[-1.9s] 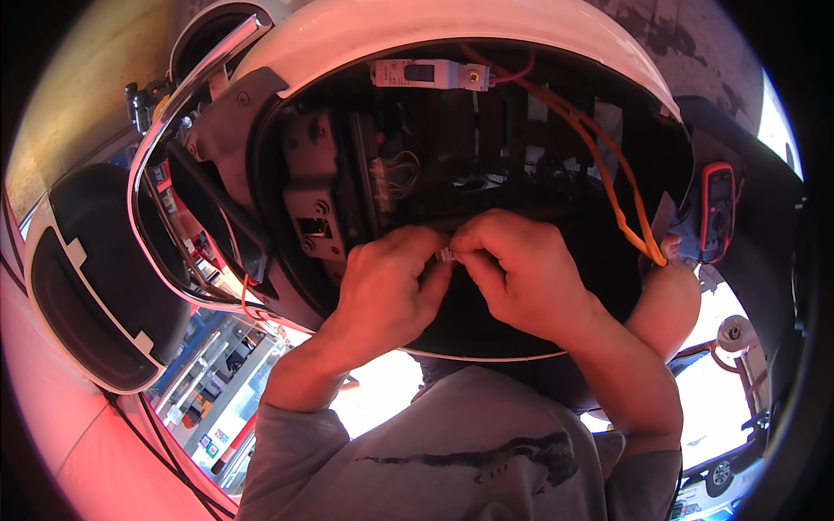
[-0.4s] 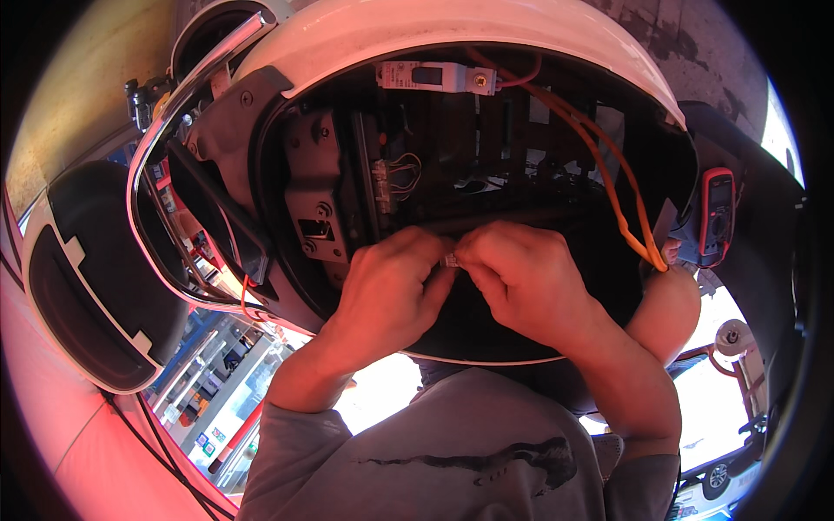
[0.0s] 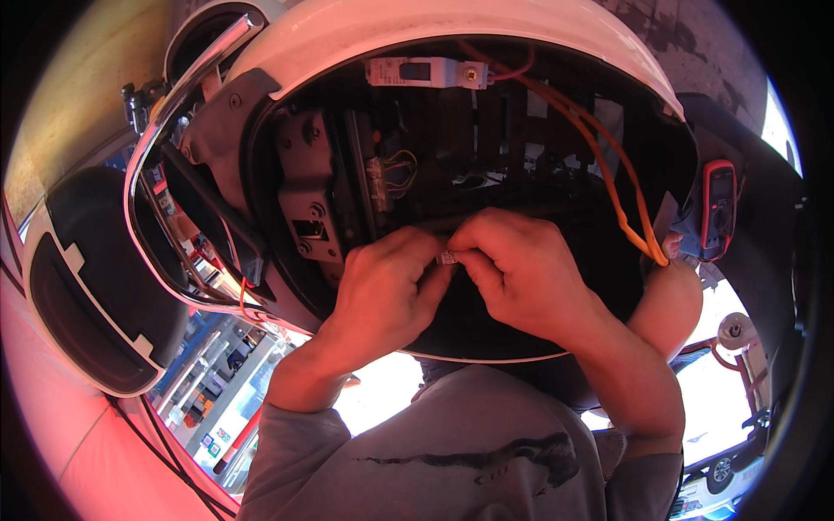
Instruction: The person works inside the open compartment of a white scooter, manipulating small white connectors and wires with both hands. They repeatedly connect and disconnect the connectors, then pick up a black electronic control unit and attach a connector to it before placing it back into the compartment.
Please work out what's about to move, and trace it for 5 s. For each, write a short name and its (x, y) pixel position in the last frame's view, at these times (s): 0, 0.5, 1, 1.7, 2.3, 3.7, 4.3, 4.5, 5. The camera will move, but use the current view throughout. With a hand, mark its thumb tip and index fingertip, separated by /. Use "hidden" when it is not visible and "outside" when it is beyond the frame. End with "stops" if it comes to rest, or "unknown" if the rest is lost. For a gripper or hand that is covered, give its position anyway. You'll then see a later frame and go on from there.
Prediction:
small white wire connector: (448, 258) (450, 256) (449, 255) (450, 255) (448, 257) (446, 255) (445, 256) (449, 253) (459, 227)
left hand: (444, 267)/(442, 255) (444, 265)/(440, 252) (443, 263)/(440, 253) (444, 264)/(443, 250) (440, 264)/(445, 247) (437, 263)/(441, 244) (441, 268)/(442, 249) (442, 263)/(443, 244) (424, 239)/(431, 223)
right hand: (463, 254)/(463, 246) (463, 251)/(462, 244) (467, 252)/(463, 241) (466, 252)/(462, 242) (465, 256)/(467, 247) (466, 256)/(468, 246) (465, 263)/(471, 255) (465, 258)/(469, 244) (466, 229)/(467, 218)

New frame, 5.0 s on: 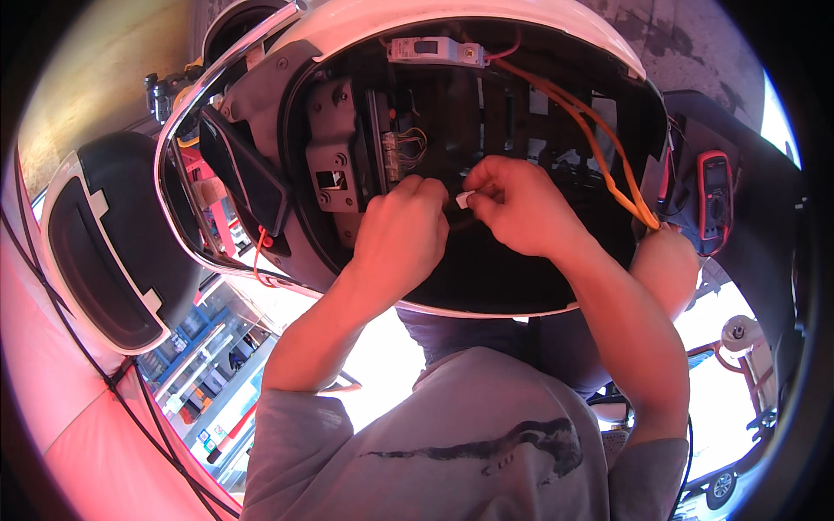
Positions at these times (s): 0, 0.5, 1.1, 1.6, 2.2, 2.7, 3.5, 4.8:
left hand: (432, 208)/(438, 195) (431, 198)/(433, 192) (435, 200)/(434, 194) (442, 199)/(440, 189) (445, 196)/(441, 189) (446, 195)/(443, 192) (442, 191)/(441, 185) (439, 213)/(444, 206)
right hand: (470, 200)/(471, 192) (463, 193)/(463, 183) (461, 192)/(460, 186) (462, 190)/(462, 187) (461, 191)/(462, 189) (462, 187)/(464, 185) (464, 190)/(464, 187) (489, 203)/(492, 198)

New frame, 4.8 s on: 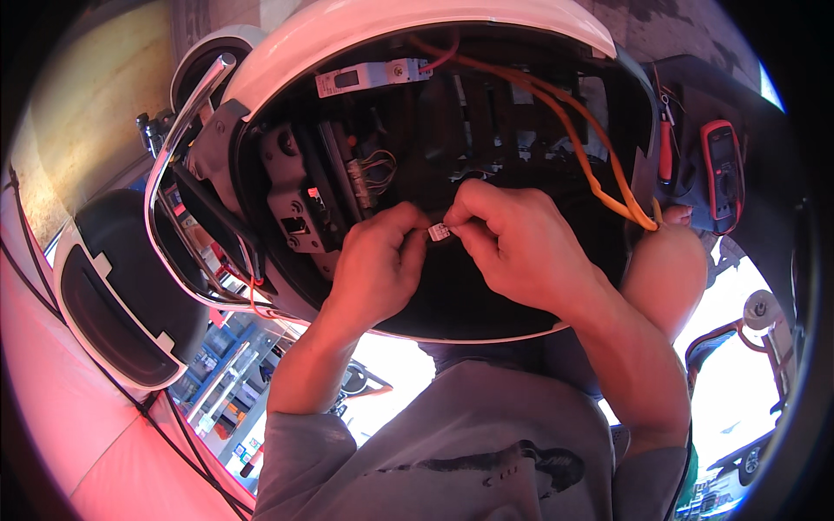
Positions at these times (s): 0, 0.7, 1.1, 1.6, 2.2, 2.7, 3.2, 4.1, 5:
small white wire connector: (439, 232) (439, 237) (414, 231) (419, 229) (424, 227) (438, 241) stops
left hand: (418, 235)/(422, 227) (420, 240)/(423, 232) (393, 218)/(393, 222) (392, 209)/(395, 195) (424, 232)/(415, 222) (436, 249)/(437, 234) (433, 252)/(434, 236) stops
right hand: (461, 224)/(463, 219) (459, 233)/(461, 227) (428, 230)/(426, 222) (418, 209)/(421, 204) (436, 226)/(437, 222) (456, 235)/(456, 228) stops

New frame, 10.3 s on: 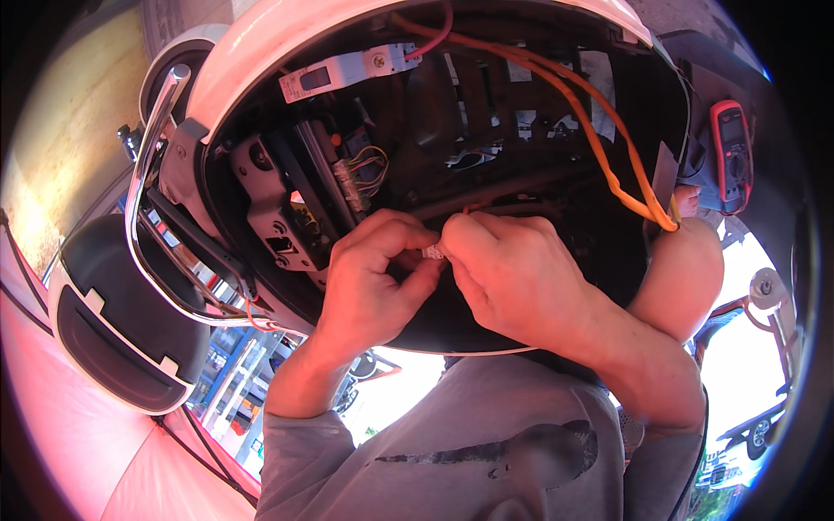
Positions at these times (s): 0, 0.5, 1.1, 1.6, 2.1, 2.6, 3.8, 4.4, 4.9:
small white wire connector: (434, 251) (437, 257) (442, 234) (444, 219) (437, 214) stops
left hand: (432, 260)/(431, 242) (434, 265)/(432, 248) (426, 243)/(426, 215) (413, 229)/(415, 216) (414, 226)/(414, 212) (421, 225)/(412, 215) (422, 223)/(415, 213) (427, 220)/(420, 210) (428, 217)/(420, 209)
right hand: (460, 258)/(463, 250) (459, 257)/(463, 249) (454, 233)/(453, 217) (459, 216)/(452, 206) (449, 214)/(446, 203) (446, 215)/(442, 204) (443, 216)/(442, 202) (445, 209)/(447, 198) (440, 208)/(442, 197)

